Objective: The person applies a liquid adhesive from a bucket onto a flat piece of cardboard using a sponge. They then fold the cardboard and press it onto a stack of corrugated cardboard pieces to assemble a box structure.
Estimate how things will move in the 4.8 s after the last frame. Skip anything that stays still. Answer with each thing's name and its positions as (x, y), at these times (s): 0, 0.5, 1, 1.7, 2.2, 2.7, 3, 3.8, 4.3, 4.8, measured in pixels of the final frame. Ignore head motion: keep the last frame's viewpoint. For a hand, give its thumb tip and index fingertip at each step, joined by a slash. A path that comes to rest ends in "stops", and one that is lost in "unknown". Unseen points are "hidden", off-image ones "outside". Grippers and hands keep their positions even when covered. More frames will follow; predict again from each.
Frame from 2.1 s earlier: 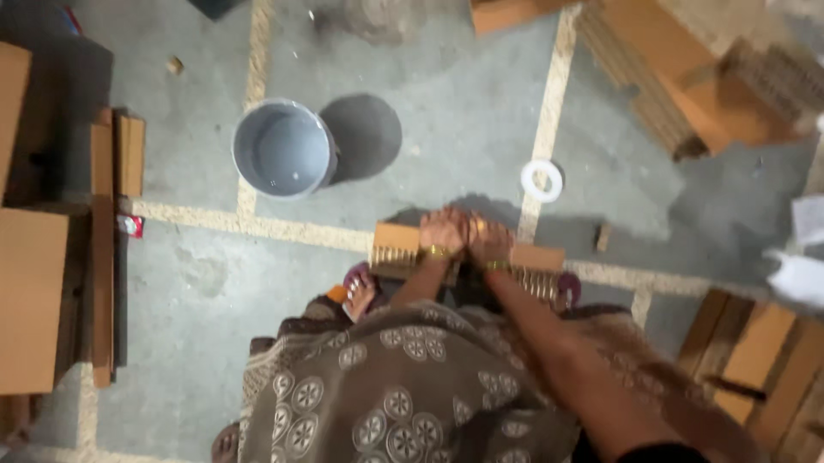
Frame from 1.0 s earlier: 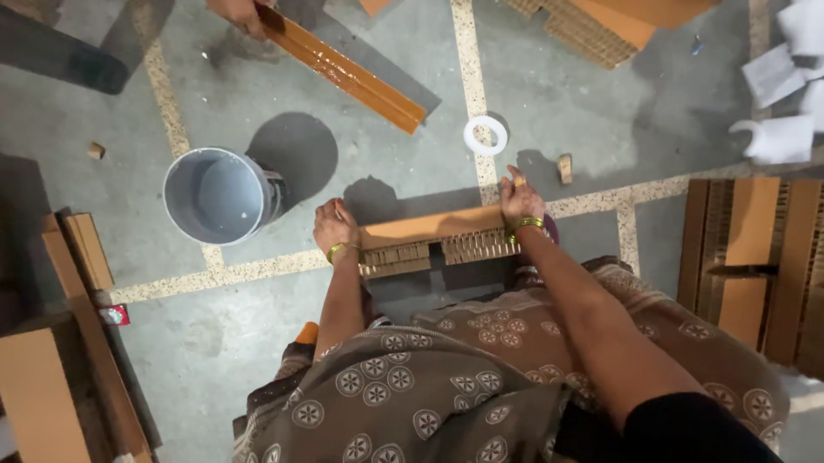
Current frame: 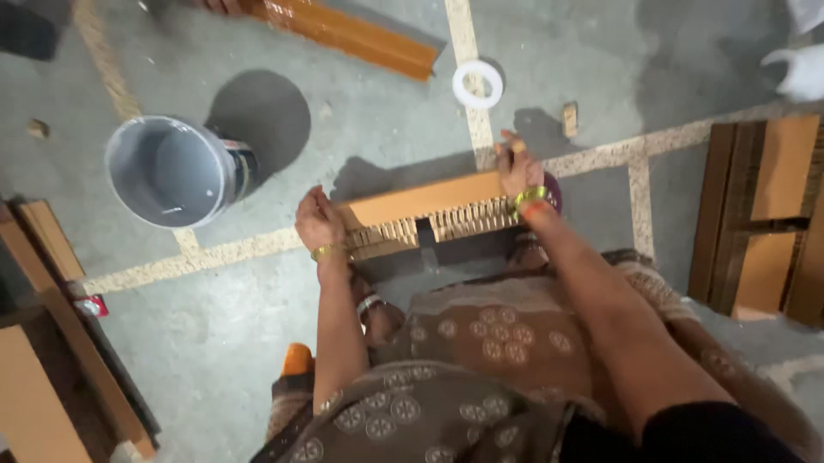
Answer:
honeycomb cardboard block: (424, 215) (409, 209) (423, 232) (399, 211) (409, 224) (414, 247) (416, 254) (404, 249) (408, 234) (397, 243)
left hand: (321, 200)/(317, 191) (332, 215)/(318, 207) (386, 269)/(375, 258) (296, 237)/(287, 234) (290, 249)/(294, 251) (311, 220)/(300, 214) (317, 232)/(317, 231) (382, 213)/(377, 213) (323, 216)/(315, 225) (283, 232)/(297, 236)
right hand: (501, 153)/(504, 137) (505, 178)/(524, 147) (527, 221)/(550, 194) (513, 192)/(535, 173) (503, 173)/(513, 157) (464, 180)/(473, 157) (467, 190)/(472, 177) (389, 215)/(395, 206) (449, 177)/(457, 176) (475, 173)/(475, 168)

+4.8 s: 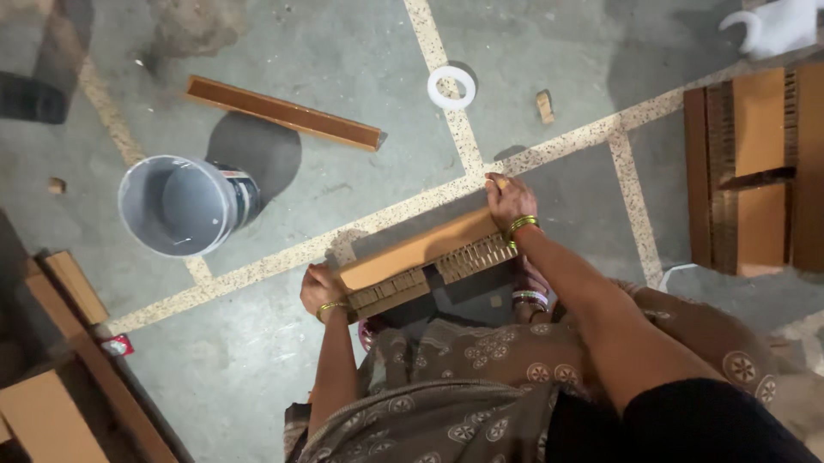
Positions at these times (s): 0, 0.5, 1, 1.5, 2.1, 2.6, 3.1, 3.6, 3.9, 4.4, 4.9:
left hand: (312, 267)/(325, 267) (375, 245)/(364, 243) (401, 237)/(395, 235) (316, 269)/(324, 270) (332, 255)/(332, 259) (409, 231)/(402, 232) (320, 269)/(316, 268) (316, 266)/(319, 267) (344, 245)/(340, 240) (395, 225)/(390, 230) (311, 257)/(310, 260)
right hand: (490, 184)/(489, 178) (419, 222)/(427, 213) (405, 233)/(413, 224) (477, 192)/(479, 180) (466, 196)/(472, 184) (411, 227)/(418, 214) (456, 195)/(460, 184) (464, 188)/(469, 181) (446, 197)/(453, 194) (400, 220)/(408, 211) (466, 185)/(470, 175)

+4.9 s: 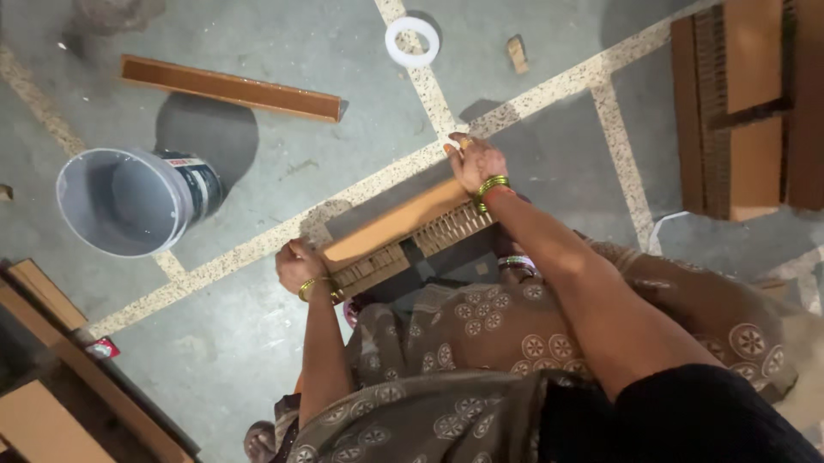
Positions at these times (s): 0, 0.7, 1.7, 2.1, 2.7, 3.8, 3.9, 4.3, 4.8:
honeycomb cardboard block: (403, 237) (403, 234) (405, 240) (409, 238) (411, 220) (408, 236) (411, 226) (412, 233) (403, 233)
left hand: (298, 241)/(298, 243) (336, 223)/(335, 226) (299, 244)/(302, 241) (300, 235)/(306, 239) (370, 196)/(364, 197) (319, 233)/(308, 222) (359, 214)/(344, 202) (373, 216)/(361, 202) (294, 245)/(286, 242)
right hand: (448, 150)/(452, 139) (430, 160)/(447, 167) (439, 157)/(444, 151) (443, 152)/(450, 152) (378, 193)/(387, 189) (426, 173)/(438, 178) (392, 199)/(402, 197) (380, 215)/(384, 206) (453, 154)/(453, 143)

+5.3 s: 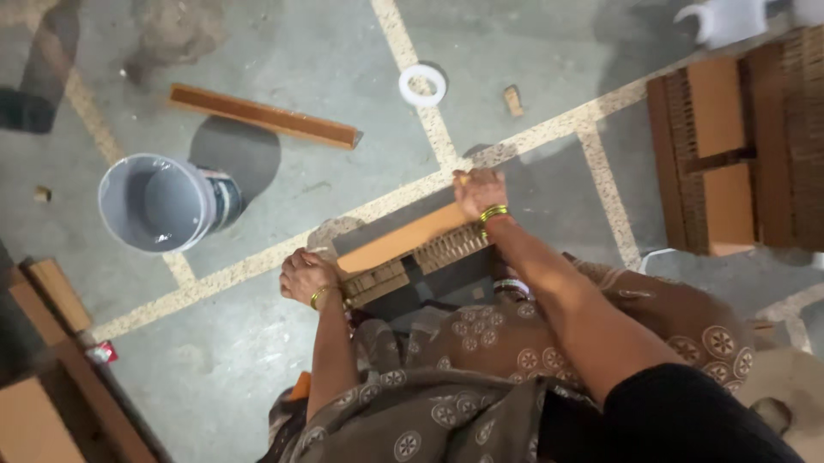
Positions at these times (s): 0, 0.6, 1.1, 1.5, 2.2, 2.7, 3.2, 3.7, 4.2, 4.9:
honeycomb cardboard block: (406, 253) (401, 253) (401, 250) (404, 252) (404, 249) (401, 236) (406, 248) (400, 235) (403, 242) (406, 247)
left hand: (307, 251)/(303, 248) (381, 216)/(377, 217) (285, 253)/(295, 255) (295, 254)/(304, 254) (383, 212)/(378, 211) (345, 222)/(340, 225) (296, 253)/(305, 257) (356, 216)/(353, 221) (376, 206)/(373, 206) (293, 258)/(304, 258)
right hand: (455, 183)/(456, 171) (389, 214)/(395, 203) (451, 165)/(457, 148) (455, 171)/(455, 158) (387, 207)/(397, 203) (416, 187)/(426, 177) (460, 168)/(464, 171) (394, 192)/(403, 192) (378, 198)/(390, 197) (449, 169)/(447, 155)

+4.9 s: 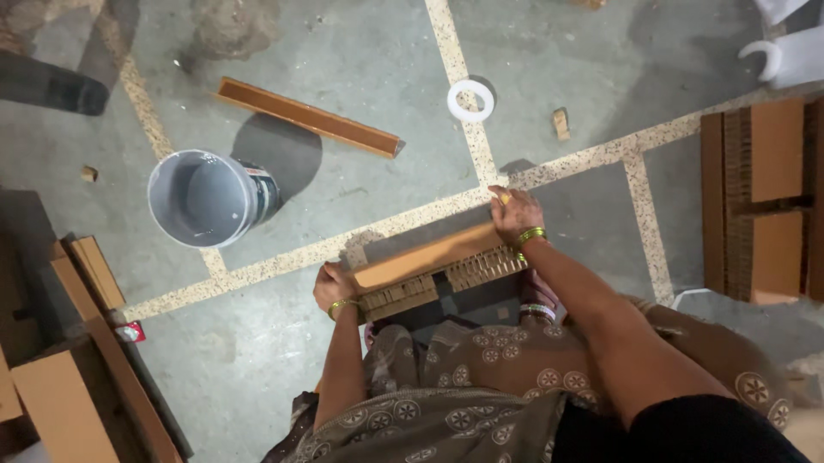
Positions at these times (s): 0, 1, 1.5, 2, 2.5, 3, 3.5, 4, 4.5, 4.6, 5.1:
honeycomb cardboard block: (436, 270) (420, 212) (424, 223) (430, 231) (429, 227) (428, 214) (440, 244) stops
long brown cardboard angle strip: (308, 117) (308, 117) (308, 117) (308, 117) (320, 112) (317, 119) (373, 195) (374, 319) (376, 317) (375, 313) (383, 263)
left hand: (327, 262)/(337, 264) (317, 251)/(322, 245) (311, 249)/(318, 250) (323, 239)/(325, 242) (322, 230)/(325, 226) (327, 214)/(320, 210) (395, 204)/(402, 196) (473, 389)/(433, 280) (549, 389)/(503, 303) (547, 384)/(504, 306) (509, 320)/(489, 295)
right hand: (493, 202)/(492, 188) (522, 182)/(521, 180) (531, 175)/(531, 176) (514, 180)/(529, 172) (398, 155)/(402, 137) (388, 152)/(393, 147) (497, 226)/(511, 210) (580, 339)/(609, 288) (545, 343)/(536, 269) (543, 344)/(535, 278) (511, 317)/(517, 294)

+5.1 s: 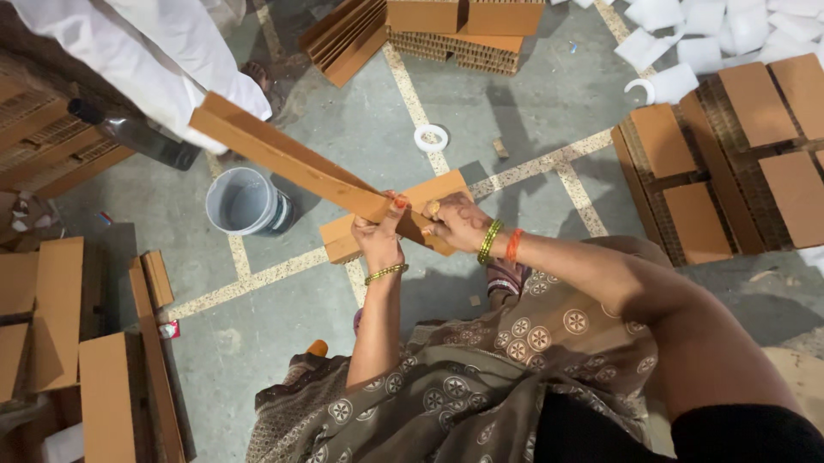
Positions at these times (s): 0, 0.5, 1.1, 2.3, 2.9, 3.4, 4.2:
long brown cardboard angle strip: (328, 177) (317, 203) (335, 200) (372, 193) (390, 206) (400, 204) (390, 210)
left hand: (402, 201)/(392, 192) (360, 194)/(362, 173) (407, 213)/(395, 198) (408, 211)/(383, 185) (413, 212)/(387, 198) (413, 220)/(388, 185) (393, 214)/(367, 191)
right hand: (424, 231)/(428, 217) (424, 229)/(412, 185) (420, 224)/(417, 212) (417, 226)/(401, 198) (419, 225)/(408, 200) (415, 230)/(410, 195) (417, 244)/(403, 199)

